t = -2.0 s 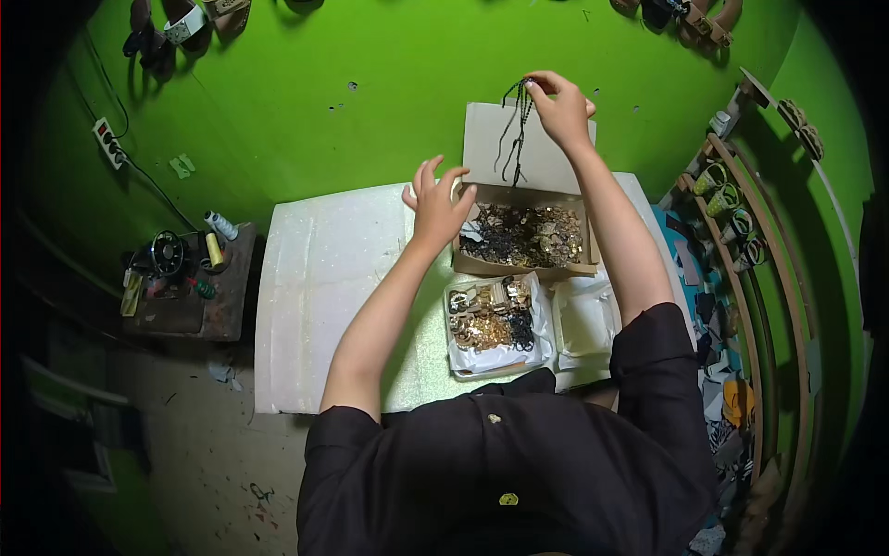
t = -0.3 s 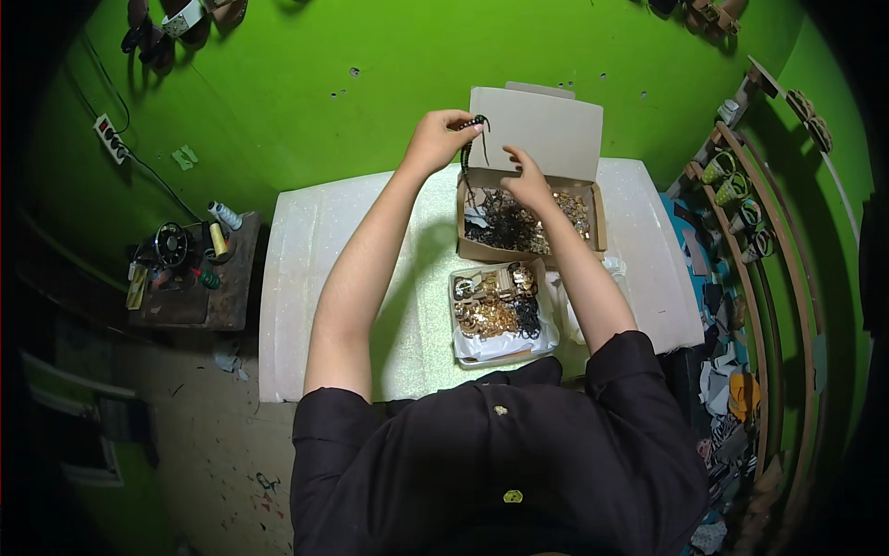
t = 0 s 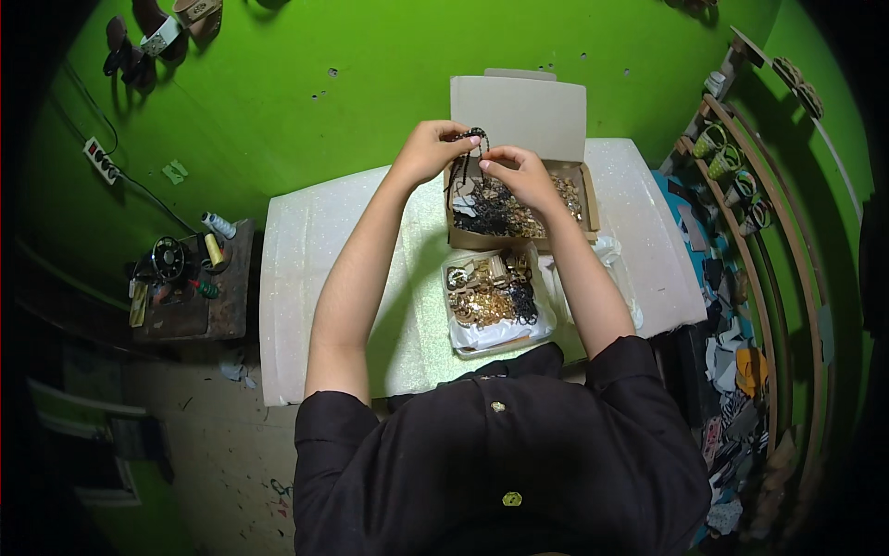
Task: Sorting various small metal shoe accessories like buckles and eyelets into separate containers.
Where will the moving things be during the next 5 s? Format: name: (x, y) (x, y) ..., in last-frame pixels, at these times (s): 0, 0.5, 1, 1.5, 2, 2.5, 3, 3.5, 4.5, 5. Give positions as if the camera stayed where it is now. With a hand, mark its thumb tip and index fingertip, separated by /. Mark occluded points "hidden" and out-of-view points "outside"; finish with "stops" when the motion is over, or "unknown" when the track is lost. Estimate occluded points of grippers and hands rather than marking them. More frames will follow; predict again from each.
bunch of black chain strands: (471, 150) (515, 210) (543, 257) (549, 274) (509, 274) (506, 275) (507, 277) (503, 283) (534, 290) (524, 283)
left hand: (478, 141)/(473, 140) (511, 203)/(512, 205) (546, 250)/(549, 254) (539, 286)/(533, 290) (511, 274)/(511, 273) (504, 274)/(503, 270) (501, 278)/(501, 275) (501, 283)/(502, 278) (532, 281)/(530, 278) (518, 257)/(518, 253)
right hand: (482, 167)/(480, 157) (536, 218)/(537, 217) (569, 259)/(569, 258) (605, 254)/(605, 251) (615, 253)/(613, 249) (545, 277)/(546, 266) (537, 277)/(536, 266) (532, 287)/(531, 268) (525, 314)/(530, 295) (535, 308)/(534, 297)

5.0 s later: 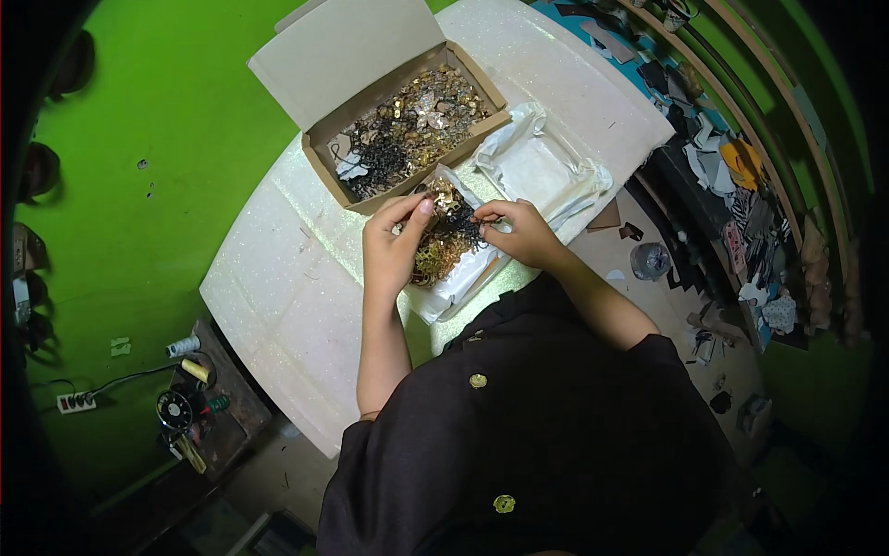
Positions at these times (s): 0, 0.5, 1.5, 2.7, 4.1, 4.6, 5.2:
black chain strand: hidden hidden hidden hidden (339, 129) (352, 145) (360, 126)
left hand: (428, 206)/(427, 198) (419, 222)/(419, 211) (436, 220)/(419, 192) (404, 222)/(377, 198) (366, 162)/(336, 148) (396, 168)/(344, 164) (351, 252)/(349, 250)
right hand: (484, 233)/(477, 221) (475, 231)/(467, 216) (474, 218)/(469, 194) (379, 165)/(372, 161) (327, 111)/(327, 104) (347, 130)/(343, 121) (352, 103)/(345, 95)

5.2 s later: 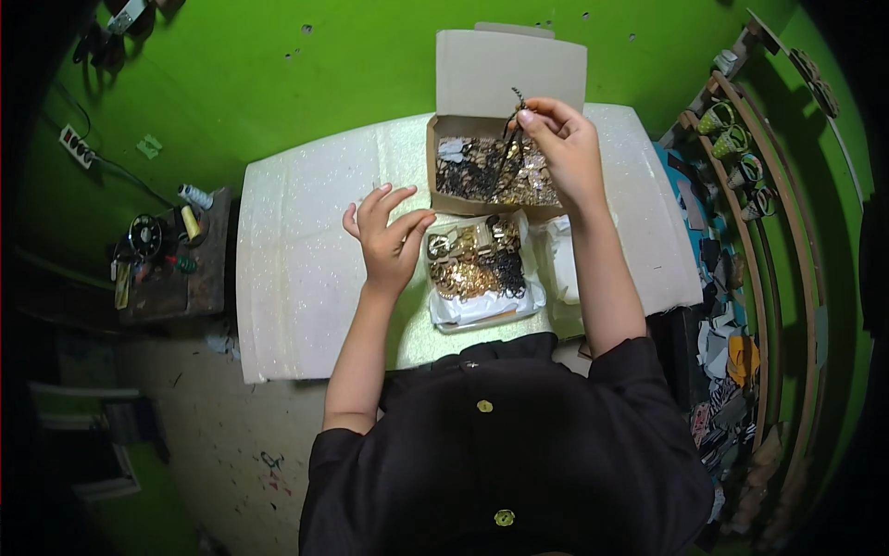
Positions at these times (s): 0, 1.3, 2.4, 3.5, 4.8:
black chain strand: (511, 136) (475, 256) (503, 260) (511, 263) hidden
left hand: (428, 220)/(428, 217) (445, 248)/(439, 243) (490, 254)/(481, 247) (497, 258)/(490, 253) (504, 278)/(507, 265)
right hand: (520, 117)/(515, 110) (514, 221)/(507, 213) (526, 260)/(529, 256) (524, 257)/(525, 248) (533, 267)/(531, 251)

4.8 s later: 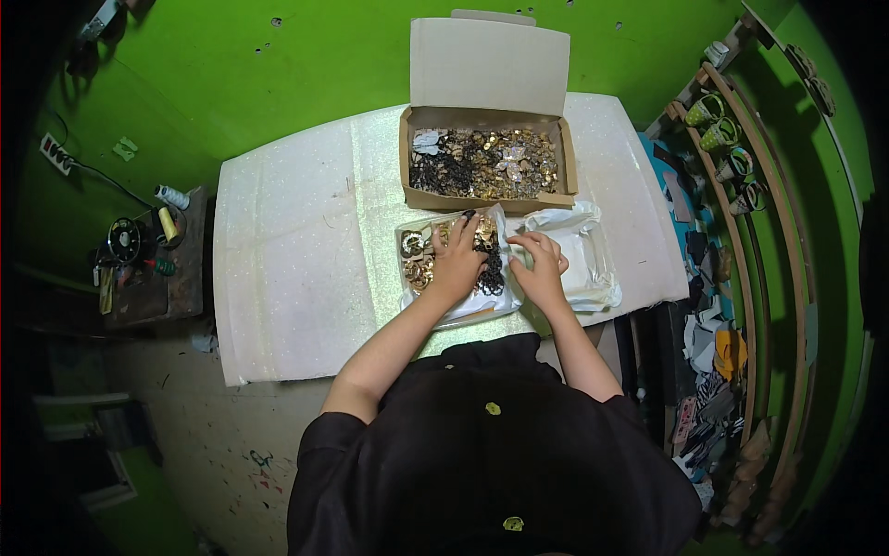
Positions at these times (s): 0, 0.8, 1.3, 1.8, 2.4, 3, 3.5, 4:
short black chain piece: hidden hidden hidden hidden hidden hidden (459, 126) (461, 168)
short black chain piece: hidden hidden hidden hidden hidden (461, 151) (463, 125) (473, 166)
left hand: (482, 273)/(485, 259) (459, 251)/(460, 237) (436, 228)/(428, 190) (452, 238)/(444, 209) (452, 236)/(442, 208) (449, 218)/(433, 191) (471, 142)/(454, 125) (457, 175)/(445, 169)
right hand: (511, 263)/(509, 245) (497, 271)/(493, 258) (498, 248)/(493, 229) (468, 196)/(465, 180) (459, 188)/(461, 180) (463, 143)/(463, 139) (468, 117)/(463, 113) (480, 158)/(472, 155)

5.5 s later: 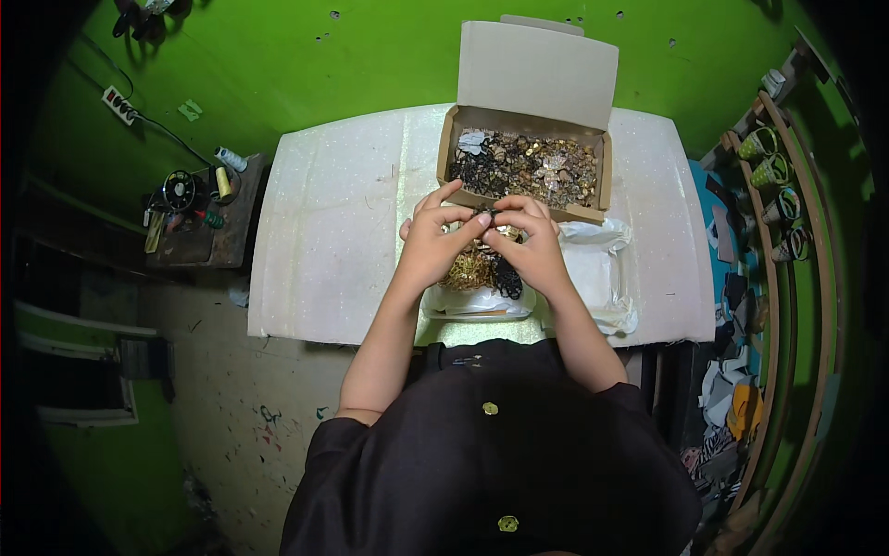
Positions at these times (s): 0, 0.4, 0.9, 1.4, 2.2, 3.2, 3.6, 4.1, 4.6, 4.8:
short black chain piece: (488, 220) (454, 219) (425, 223) (433, 231) (466, 233) (512, 265) hidden hidden hidden hidden
short black chain piece: (493, 224) (518, 236) (550, 239) (532, 241) (517, 257) (559, 267) (563, 259) (533, 256) hidden hidden
left hand: (485, 223)/(481, 221) (453, 216)/(448, 213) (426, 211)/(425, 213) (435, 217)/(434, 217) (458, 227)/(454, 226) (516, 263)/(505, 257) (516, 255)/(507, 259) (484, 248)/(479, 223) (491, 260)/(494, 239) (506, 273)/(513, 248)
right hand: (482, 240)/(489, 227) (522, 242)/(525, 236) (555, 243)/(559, 235) (540, 240)/(541, 234) (526, 259)/(531, 246) (569, 269)/(575, 263) (573, 268)/(577, 262) (540, 266)/(545, 258) (525, 267)/(527, 256) (531, 264)/(532, 247)

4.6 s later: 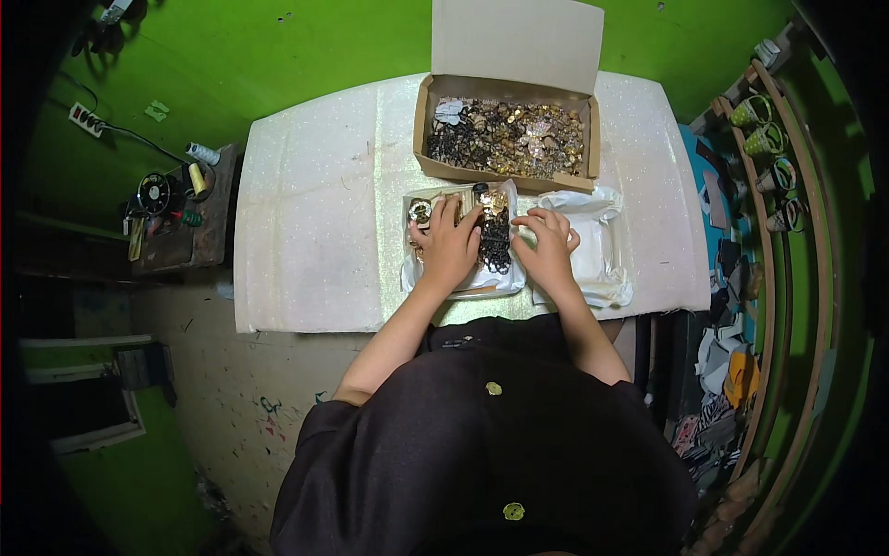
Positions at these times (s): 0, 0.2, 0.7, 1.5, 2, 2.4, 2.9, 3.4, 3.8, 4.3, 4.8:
thin dark chain piece: hidden hidden hidden hidden hidden hidden (483, 117) (483, 117) (485, 176) (488, 209) (484, 223)
left hand: (476, 235)/(479, 213) (493, 248)/(499, 222) (503, 253)/(506, 224) (494, 221)/(480, 182) (473, 198)/(464, 167) (476, 204)/(457, 170) (474, 201)/(457, 164) (469, 154)/(438, 121) (467, 185)/(467, 177) (464, 200)/(465, 193) (459, 203)/(461, 193)
right hand: (512, 241)/(514, 229) (519, 238)/(519, 220) (523, 234)/(523, 216) (529, 232)/(530, 214) (502, 159)/(498, 145) (479, 153)/(484, 140) (485, 112)/(491, 109) (484, 104)/(488, 98) (497, 165)/(494, 162) (506, 219)/(501, 213) (504, 241)/(503, 230)

